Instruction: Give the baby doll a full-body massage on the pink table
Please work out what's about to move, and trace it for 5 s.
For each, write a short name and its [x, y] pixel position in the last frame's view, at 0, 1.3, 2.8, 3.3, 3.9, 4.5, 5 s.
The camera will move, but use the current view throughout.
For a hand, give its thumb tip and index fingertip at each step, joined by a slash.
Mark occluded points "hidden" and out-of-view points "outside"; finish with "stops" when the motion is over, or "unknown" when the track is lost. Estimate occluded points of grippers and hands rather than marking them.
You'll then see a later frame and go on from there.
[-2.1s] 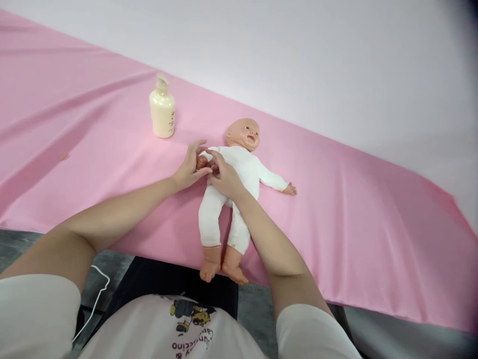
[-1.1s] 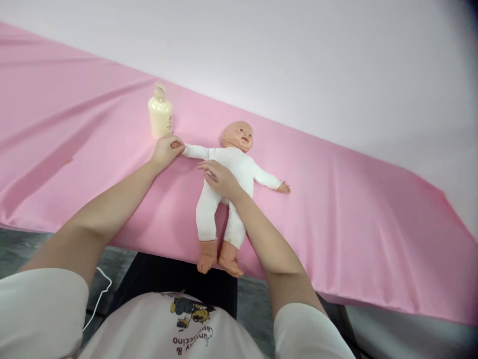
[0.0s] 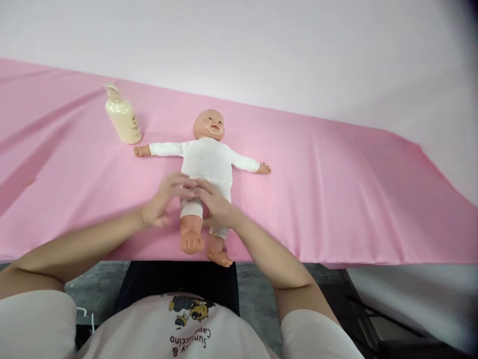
left hand: [174, 224]/[193, 198] [201, 254]/[210, 245] [194, 264]/[209, 233] [193, 261]/[206, 242] [199, 247]/[208, 237] [187, 253]/[204, 237] [186, 253]/[204, 236]
right hand: [187, 222]/[182, 199] [186, 233]/[179, 218] unknown

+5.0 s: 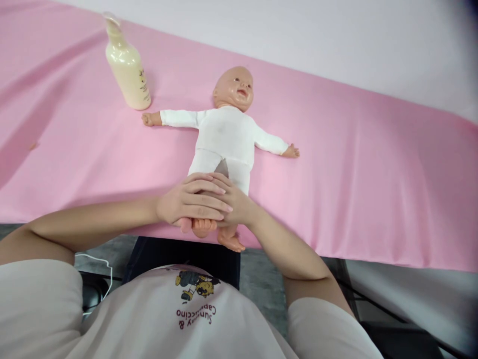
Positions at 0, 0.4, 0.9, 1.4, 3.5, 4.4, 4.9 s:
left hand: [198, 240]/[218, 223] [202, 249]/[218, 220] [209, 234]/[209, 229] [207, 234]/[211, 237] [213, 283]/[213, 281] [222, 261]/[239, 245] [226, 227]/[237, 189]
right hand: [196, 218]/[186, 205] [197, 221]/[187, 202] [220, 171]/[218, 146] [222, 161]/[227, 142] [206, 199]/[217, 195] [208, 227]/[208, 212] [222, 236]/[207, 224]

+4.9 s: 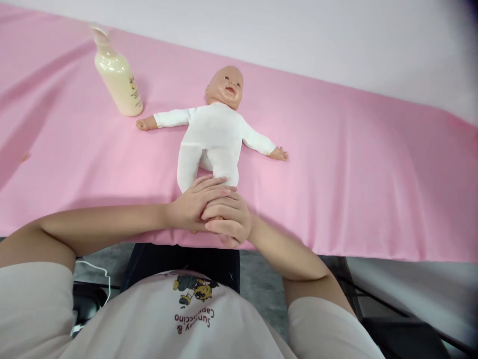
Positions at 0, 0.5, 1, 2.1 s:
left hand: [222, 231]/[230, 192] [216, 235]/[231, 206] [215, 231]/[221, 228] [226, 243]/[225, 243]

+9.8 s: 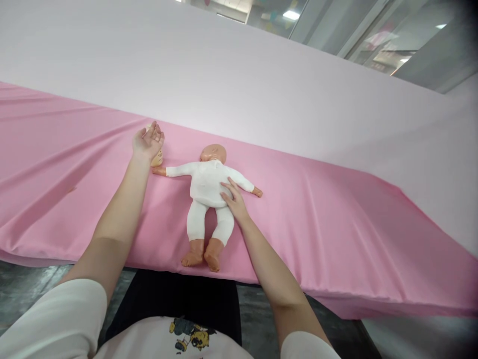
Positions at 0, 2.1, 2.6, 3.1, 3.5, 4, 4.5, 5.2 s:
left hand: [146, 128]/[153, 121] [228, 170]/[234, 163] unknown

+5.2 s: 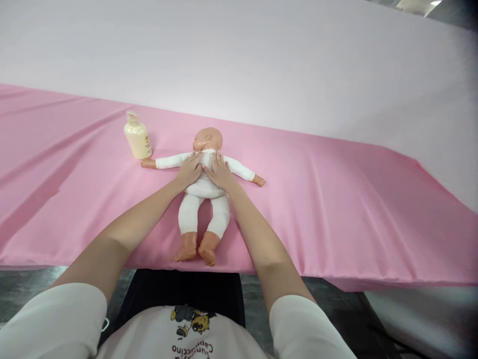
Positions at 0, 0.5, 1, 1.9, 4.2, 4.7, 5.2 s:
left hand: [200, 164]/[203, 153] [199, 163]/[200, 152] [208, 169]/[213, 159] [208, 176]/[199, 160] unknown
right hand: [204, 165]/[213, 153] [198, 180]/[215, 168] [191, 200]/[197, 199] [198, 193]/[216, 204] unknown

